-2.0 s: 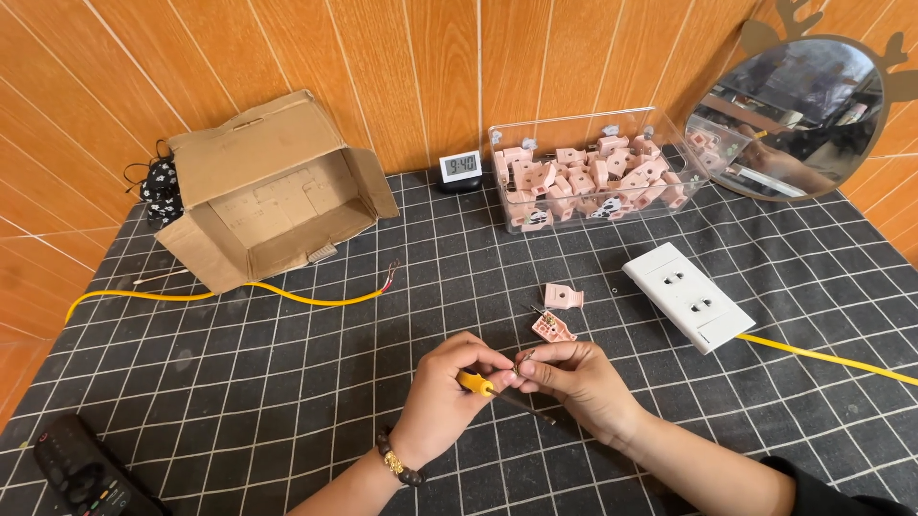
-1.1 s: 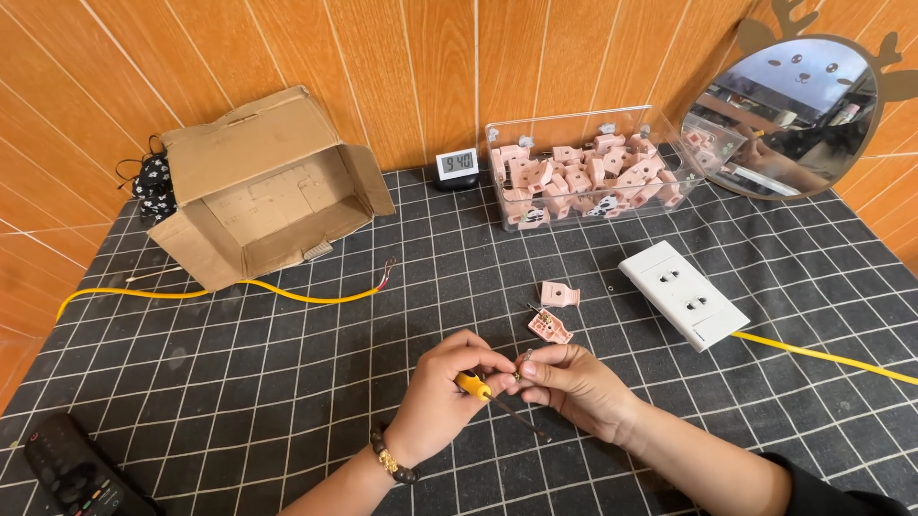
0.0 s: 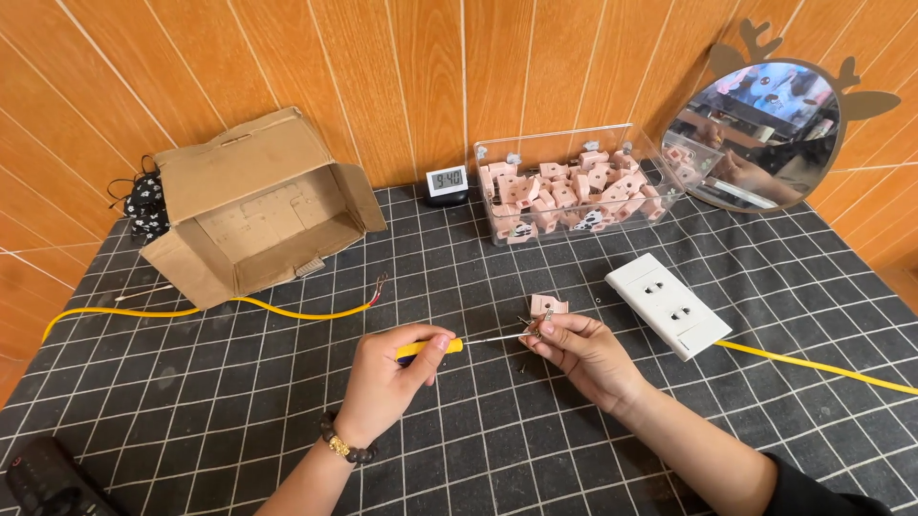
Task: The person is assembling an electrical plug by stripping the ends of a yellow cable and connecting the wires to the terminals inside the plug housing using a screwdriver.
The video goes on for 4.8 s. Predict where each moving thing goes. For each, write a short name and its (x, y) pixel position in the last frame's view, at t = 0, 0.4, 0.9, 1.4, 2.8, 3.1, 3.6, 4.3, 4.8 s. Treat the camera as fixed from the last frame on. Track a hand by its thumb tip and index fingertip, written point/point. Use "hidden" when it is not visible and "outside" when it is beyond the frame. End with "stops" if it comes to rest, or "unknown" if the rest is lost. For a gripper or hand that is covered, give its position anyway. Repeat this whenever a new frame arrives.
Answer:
yellow cable: (244, 298) (244, 298) (244, 298) (244, 298) (244, 298) (244, 298) (230, 309) (268, 351) (269, 342)
metal plug prong: (536, 327) (532, 329) (533, 329) (532, 329) (531, 326) (539, 320) (538, 324) (518, 357) (517, 362)
left hand: (445, 341)/(456, 343) (447, 341)/(456, 345) (440, 337)/(447, 353) (435, 331)/(443, 355) (446, 341)/(456, 330) (438, 346)/(439, 332) (365, 329)/(376, 320) (493, 387)/(493, 382) (487, 388)/(487, 388)
right hand: (545, 330)/(538, 323) (540, 338)/(536, 330) (541, 335)/(537, 329) (539, 338)/(537, 330) (539, 331)/(533, 325) (538, 320)/(534, 316) (537, 324)/(533, 320) (529, 351)/(518, 344) (528, 355)/(520, 347)

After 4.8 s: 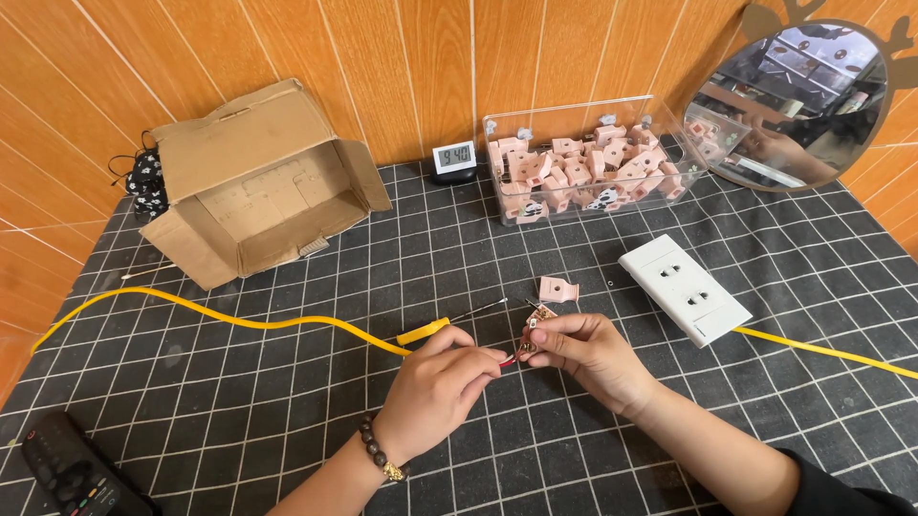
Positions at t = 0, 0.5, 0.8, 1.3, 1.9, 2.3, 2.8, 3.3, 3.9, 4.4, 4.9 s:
yellow-handled screwdriver: (445, 322) (445, 322) (445, 322) (447, 320) (462, 309) (459, 321) (459, 324) (464, 320) (462, 328) (429, 312) (431, 311)
yellow cable: (264, 325) (267, 316) (269, 321) (276, 352) (289, 340) (288, 338) (287, 338) (288, 338) (285, 340) (279, 346) (293, 347)
metal plug prong: (526, 345) (525, 352) (528, 348) (529, 344) (548, 306) (544, 314) (544, 317) (544, 313) (540, 320) (539, 316) (527, 286)
left hand: (495, 373)/(495, 373) (490, 371)/(492, 367) (497, 373)/(495, 372) (450, 333)/(456, 311) (451, 319)/(449, 304) (447, 317)/(449, 322) (446, 317)/(450, 321) (453, 332)/(464, 330) (454, 334)/(461, 321) (420, 319)/(427, 305) (488, 357)/(495, 349)
right hand: (538, 339)/(530, 331) (534, 351)/(525, 343) (539, 347)/(532, 338) (535, 338)/(525, 330) (554, 301)/(547, 296) (548, 309)/(544, 303) (546, 313)/(541, 308) (551, 315)/(547, 309) (546, 319)/(542, 314) (543, 307)/(538, 306) (566, 296)/(557, 288)

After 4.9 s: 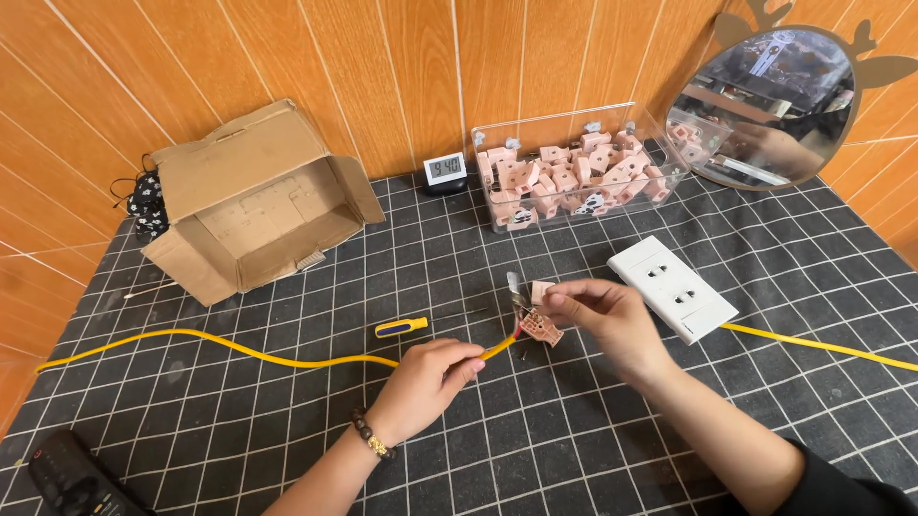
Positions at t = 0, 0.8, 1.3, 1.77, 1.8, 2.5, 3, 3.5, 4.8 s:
yellow-handled screwdriver: (425, 322) (425, 322) (425, 322) (425, 322) (425, 322) (425, 322) (425, 322) (425, 322) (447, 309)
metal plug prong: (516, 294) (516, 295) (501, 280) (506, 285) (506, 285) (508, 285) (507, 285) (522, 307) (521, 327)
left hand: (481, 365)/(487, 357) (481, 367)/(489, 362) (476, 356)/(485, 348) (477, 359)/(486, 351) (478, 359)/(486, 351) (479, 360)/(487, 351) (477, 358)/(486, 346) (480, 365)/(487, 354) (429, 316)/(441, 299)
right hand: (554, 301)/(546, 294) (555, 302)/(546, 286) (622, 304)/(580, 262) (576, 302)/(571, 284) (567, 301)/(570, 281) (579, 276)/(568, 258) (533, 325)/(523, 298) (532, 328)/(529, 315) (554, 323)/(540, 318)

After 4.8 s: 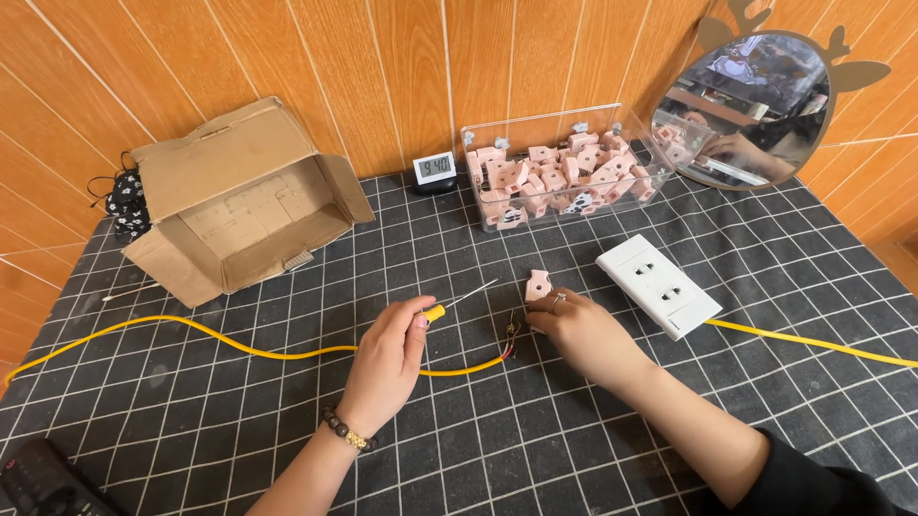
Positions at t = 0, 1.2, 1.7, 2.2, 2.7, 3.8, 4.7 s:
yellow-handled screwdriver: (439, 310) (457, 333) (457, 337) (458, 337) (456, 333) hidden (429, 322)
metal plug prong: (512, 325) (512, 325) (512, 325) (512, 325) (512, 325) (512, 325) (517, 305)
left hand: (420, 317)/(432, 299) (447, 345)/(457, 328) (440, 342)/(455, 327) (449, 345)/(458, 330) (447, 344)/(458, 324) (443, 343)/(445, 326) (483, 375)/(495, 361)
right hand: (545, 322)/(531, 318) (546, 307)/(540, 304) (536, 311)/(534, 309) (539, 309)/(538, 306) (538, 310)/(536, 306) (536, 300)/(533, 298) (532, 315)/(527, 311)

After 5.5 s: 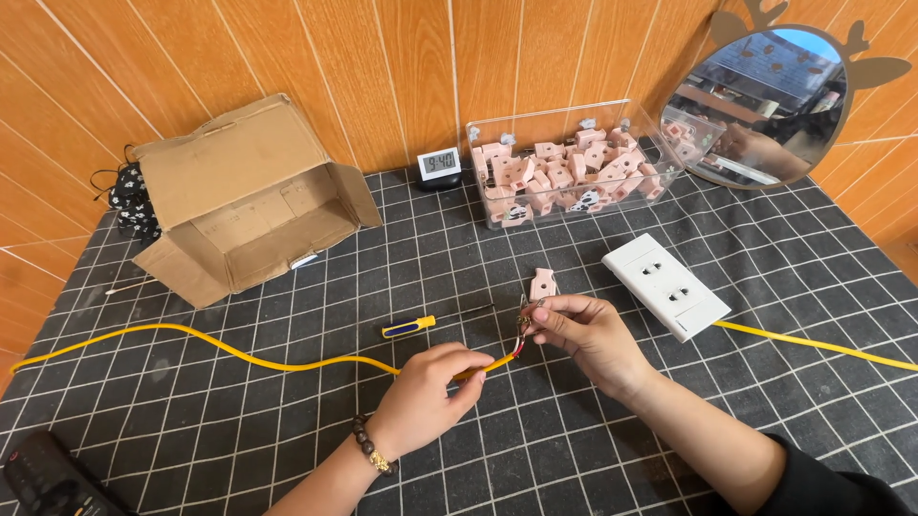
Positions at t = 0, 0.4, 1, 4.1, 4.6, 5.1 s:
yellow cable: (274, 365) (278, 364) (282, 365) (276, 345) stops

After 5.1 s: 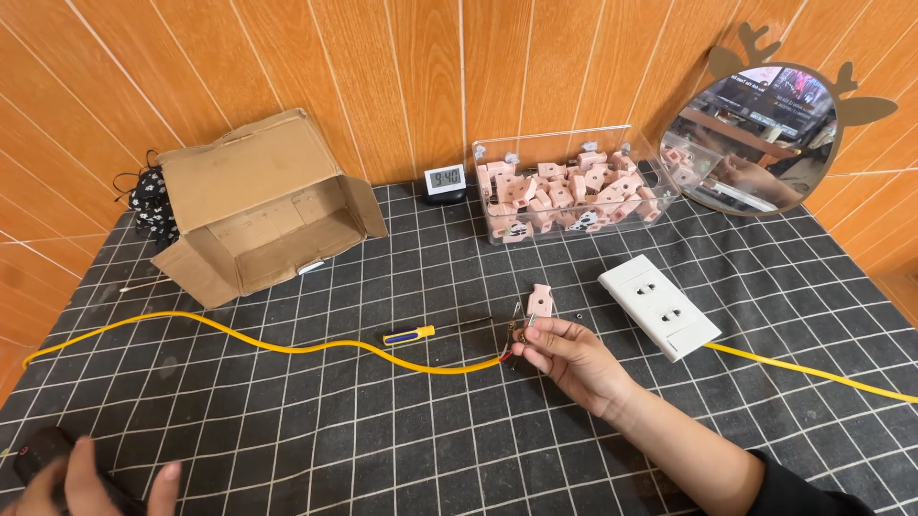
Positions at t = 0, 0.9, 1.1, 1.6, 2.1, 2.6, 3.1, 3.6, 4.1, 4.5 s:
yellow-handled screwdriver: (432, 330) (418, 297) (445, 323) (447, 344) (451, 337) (450, 342) (453, 332) (424, 324) stops
metal plug prong: (515, 320) (515, 320) (514, 324) (517, 323) (517, 322) (520, 318) (522, 319) (517, 322) (499, 294) (496, 290)
metal plug prong: (525, 328) (525, 331) (524, 334) (524, 337) (526, 331) (530, 328) (529, 329) (528, 328) (505, 299) (501, 295)
left hand: (173, 462)/(84, 441) (413, 308)/(409, 290) (435, 326)/(439, 316) (439, 336)/(442, 336) (436, 347)/(450, 347) (437, 338)/(448, 333) (447, 352)/(452, 336) (489, 377)/(494, 359) (482, 361)/(494, 347) (481, 360)/(494, 345)
right hand: (533, 337)/(527, 325) (533, 331)/(527, 328) (533, 332)/(529, 327) (533, 335)/(527, 330) (534, 331)/(530, 326) (539, 334)/(535, 324) (536, 335)/(530, 325) (535, 335)/(533, 332) (559, 313)/(535, 300) (543, 341)/(536, 318)

